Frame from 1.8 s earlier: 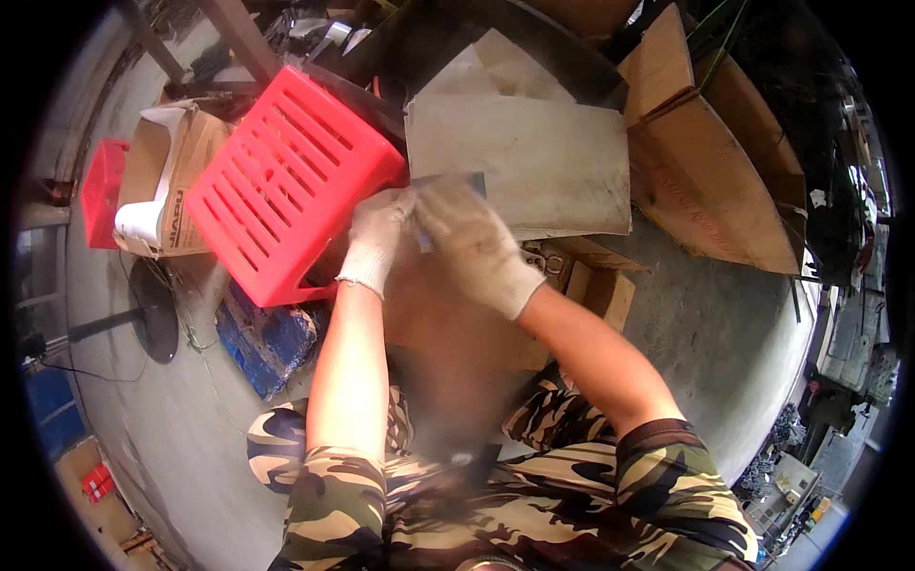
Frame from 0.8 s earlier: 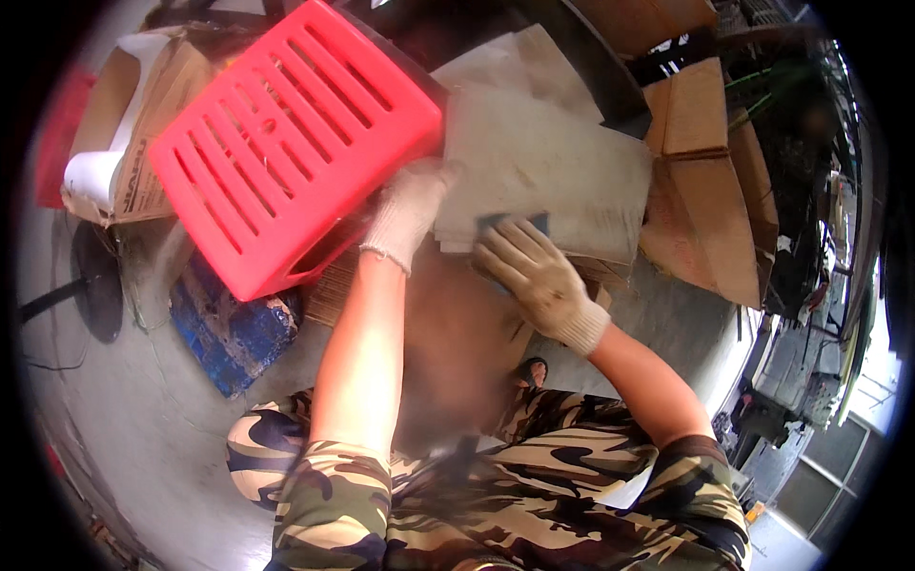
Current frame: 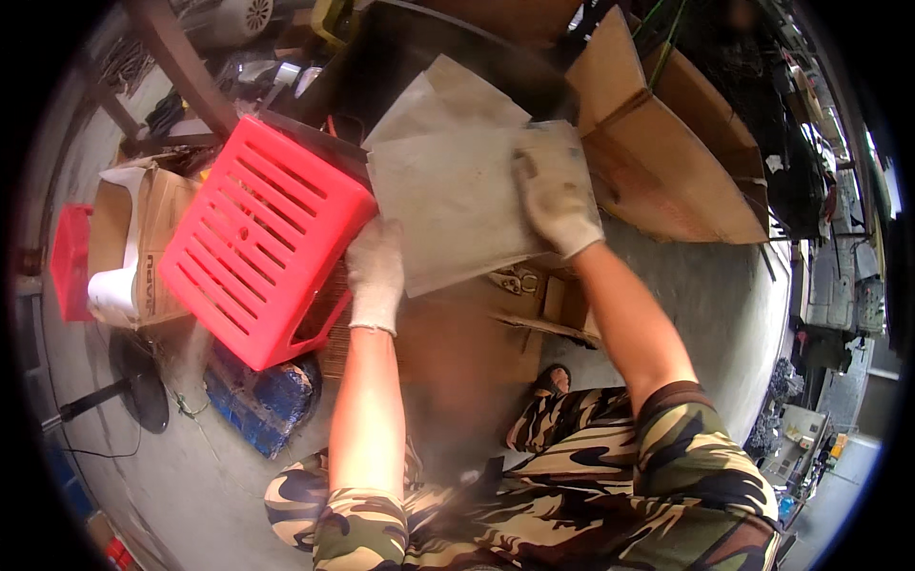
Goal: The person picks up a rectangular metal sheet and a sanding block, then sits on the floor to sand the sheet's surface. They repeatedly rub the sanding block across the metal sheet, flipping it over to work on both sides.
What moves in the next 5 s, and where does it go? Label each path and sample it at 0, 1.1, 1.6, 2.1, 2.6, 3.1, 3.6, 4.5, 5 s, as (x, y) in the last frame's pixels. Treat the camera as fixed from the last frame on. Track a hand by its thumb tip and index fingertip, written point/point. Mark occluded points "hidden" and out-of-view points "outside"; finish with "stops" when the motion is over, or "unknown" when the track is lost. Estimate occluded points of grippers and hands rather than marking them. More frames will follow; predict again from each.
blue sanding pad: (543, 138) (408, 153) (474, 159) (603, 189) (612, 186) (616, 186) (636, 188) (624, 197) (650, 207)
red plastic stool: (267, 240) (267, 240) (267, 240) (267, 240) (267, 240) (267, 240) (267, 240) (262, 364) (278, 434)
worn blue block: (260, 400) (260, 400) (260, 400) (260, 400) (260, 400) (260, 400) (289, 404) (297, 536) (297, 536)
left hand: (390, 223)/(390, 222) (391, 228)/(388, 229) (384, 225)/(386, 223) (410, 222)/(381, 221) (437, 174)/(410, 159) (175, 296)/(170, 289) (262, 335)/(243, 314) (178, 357)/(185, 361) (198, 443)/(184, 432)
right hand: (502, 176)/(499, 155) (417, 179)/(399, 157) (496, 173)/(489, 151) (603, 180)/(606, 189) (607, 186)/(603, 185) (608, 184)/(604, 185) (628, 191)/(632, 183) (620, 184)/(625, 180) (654, 192)/(662, 185)

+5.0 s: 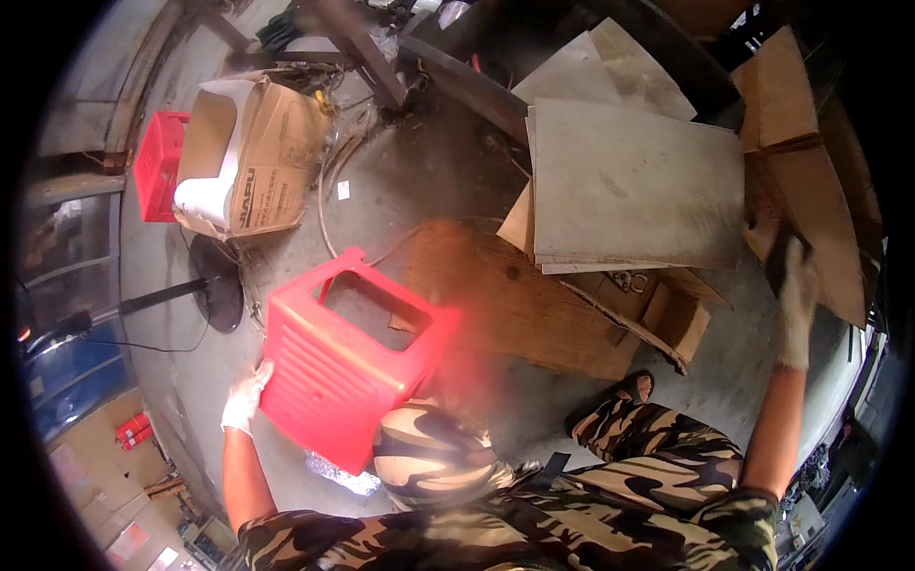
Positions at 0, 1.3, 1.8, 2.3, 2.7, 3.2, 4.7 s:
rectangular metal sheet: (636, 186) (636, 186) (675, 201) (624, 200) (613, 201) (622, 196) (614, 209)
blue sanding pad: (783, 254) (708, 347) (673, 229) (636, 228) (713, 188) (667, 212) (674, 271)
red plastic stool: (355, 364) (419, 316) stops
left hand: (266, 359)/(253, 345) (593, 163)/(578, 107) (639, 168)/(613, 133) (614, 145)/(592, 120) (611, 145)/(595, 132) (613, 141)/(597, 129) (611, 128)/(577, 124)
right hand: (793, 242)/(799, 235) (697, 353)/(701, 335) (633, 210)/(674, 207) (590, 215)/(632, 203) (671, 178)/(709, 167) (645, 200)/(675, 184) (645, 248)/(671, 248)

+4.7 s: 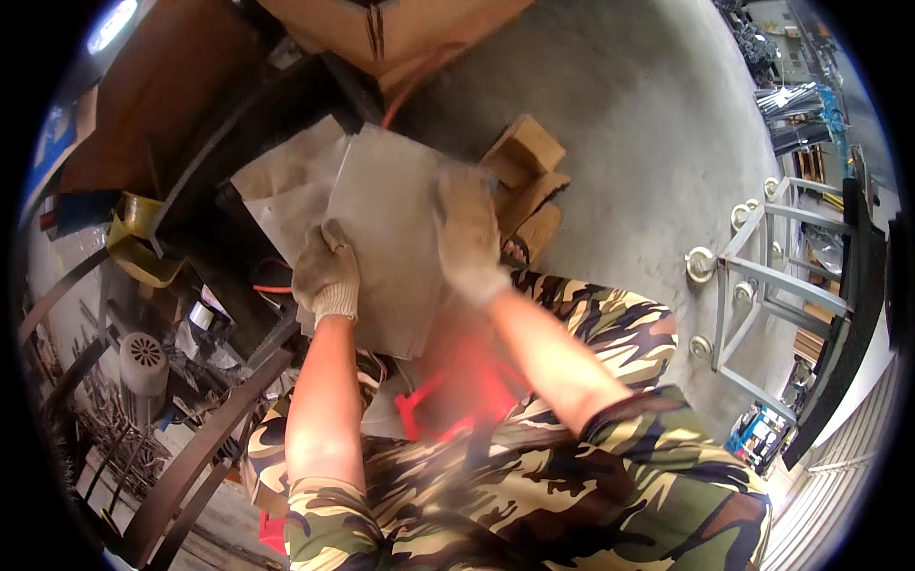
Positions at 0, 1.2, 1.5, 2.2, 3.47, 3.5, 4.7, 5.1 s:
rectangular metal sheet: (400, 240) (396, 213) (404, 210) (394, 223) (400, 218) stops
blue sanding pad: (466, 186) (434, 254) (435, 280) (393, 111) (458, 137) (456, 155) (398, 227) (382, 261)
left hand: (329, 222)/(322, 239) (349, 193)/(322, 210) (346, 190)/(322, 206) (328, 220)/(325, 230) (327, 215)/(319, 225) (327, 211)/(319, 224) (347, 201)/(338, 216) (345, 195)/(344, 214)
right hand: (439, 214)/(445, 183) (428, 285)/(419, 258) (426, 302)/(414, 280) (378, 153)/(372, 127) (438, 189)/(437, 163) (438, 187)/(437, 162) (403, 273)/(381, 245) (399, 308)/(372, 276)

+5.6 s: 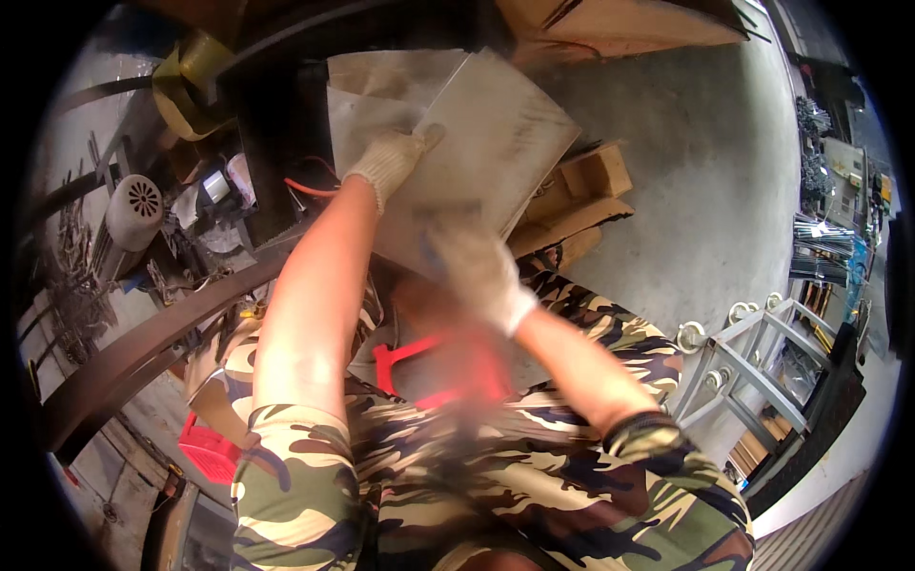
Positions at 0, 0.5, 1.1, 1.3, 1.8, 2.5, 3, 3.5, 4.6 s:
rectangular metal sheet: (465, 164) (458, 168) (474, 163) (450, 161) (440, 155) (440, 157) (443, 154) (446, 157) (427, 164)
blue sanding pad: (448, 228) (391, 221) (382, 199) (357, 160) (376, 197) (374, 218) (404, 227) (406, 239) (565, 136)
left hand: (440, 131)/(418, 146) (441, 277)/(406, 255) (444, 250)/(438, 246) (390, 230)/(387, 232) (413, 240)/(403, 230) (414, 238)/(408, 239) (406, 241)/(413, 236) (370, 196)/(375, 214) (430, 238)/(362, 187)
right hand: (450, 256)/(439, 223) (409, 232)/(393, 204) (394, 216)/(372, 191) (366, 195)/(345, 172) (392, 225)/(362, 206) (386, 244)/(365, 223) (416, 255)/(396, 232) (421, 275)/(394, 248) (557, 122)/(571, 137)

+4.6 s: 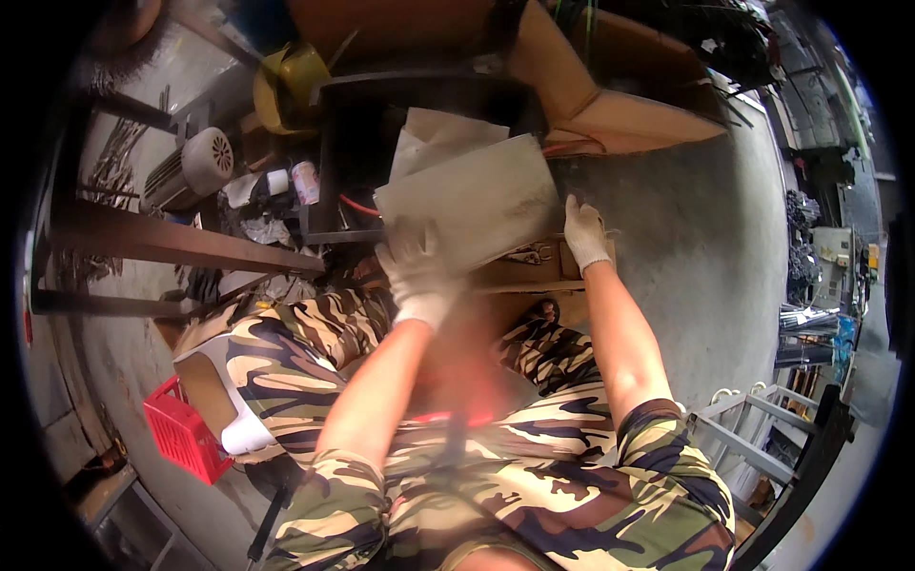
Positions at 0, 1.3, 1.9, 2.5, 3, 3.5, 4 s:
rectangular metal sheet: (469, 207) (486, 177) (461, 227) (471, 234) stops
blue sanding pad: (575, 208) (659, 222) (533, 211) (444, 207) (473, 179) (388, 191) (450, 211)
left hand: (458, 270)/(416, 211) (363, 203)/(393, 193) (414, 284)/(418, 255) (418, 254)/(396, 264) (416, 250)/(409, 256) (396, 261)/(394, 263) (412, 256)/(398, 258)
right hand: (570, 195)/(579, 212) (680, 221)/(656, 216) (527, 232)/(529, 210) (449, 218)/(446, 195) (459, 206)/(458, 178) (384, 214)/(374, 188) (444, 238)/(442, 216)

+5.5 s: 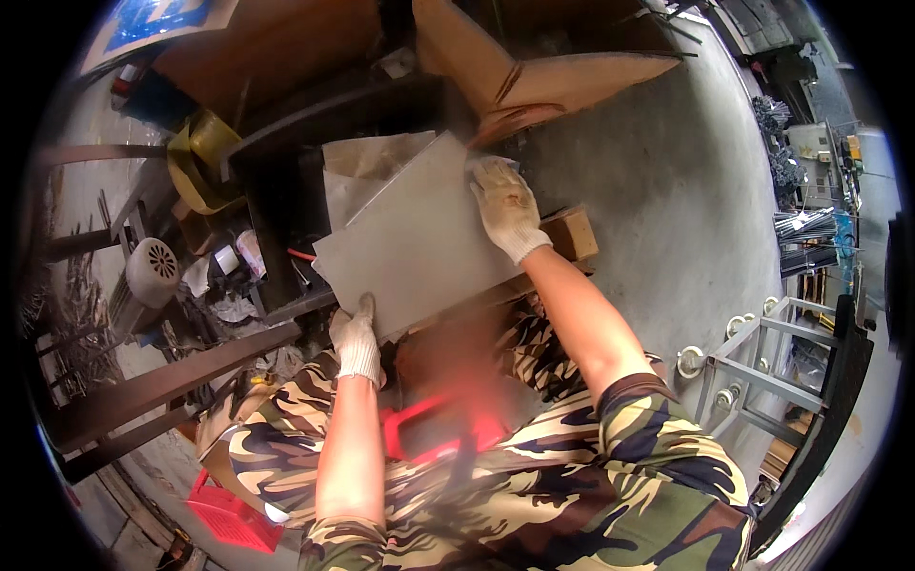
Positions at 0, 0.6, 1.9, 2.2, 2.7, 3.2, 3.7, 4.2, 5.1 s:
blue sanding pad: (489, 168) (424, 199) (456, 266) (451, 283) (486, 276) (484, 226) (474, 192) (413, 298) (449, 198)
right hand: (473, 192)/(473, 172) (405, 228)/(398, 209) (459, 294)/(447, 270) (451, 314)/(442, 283) (470, 301)/(478, 276) (467, 250)/(476, 219) (471, 224)/(468, 196) (431, 284)/(420, 252) (425, 236)/(422, 211)

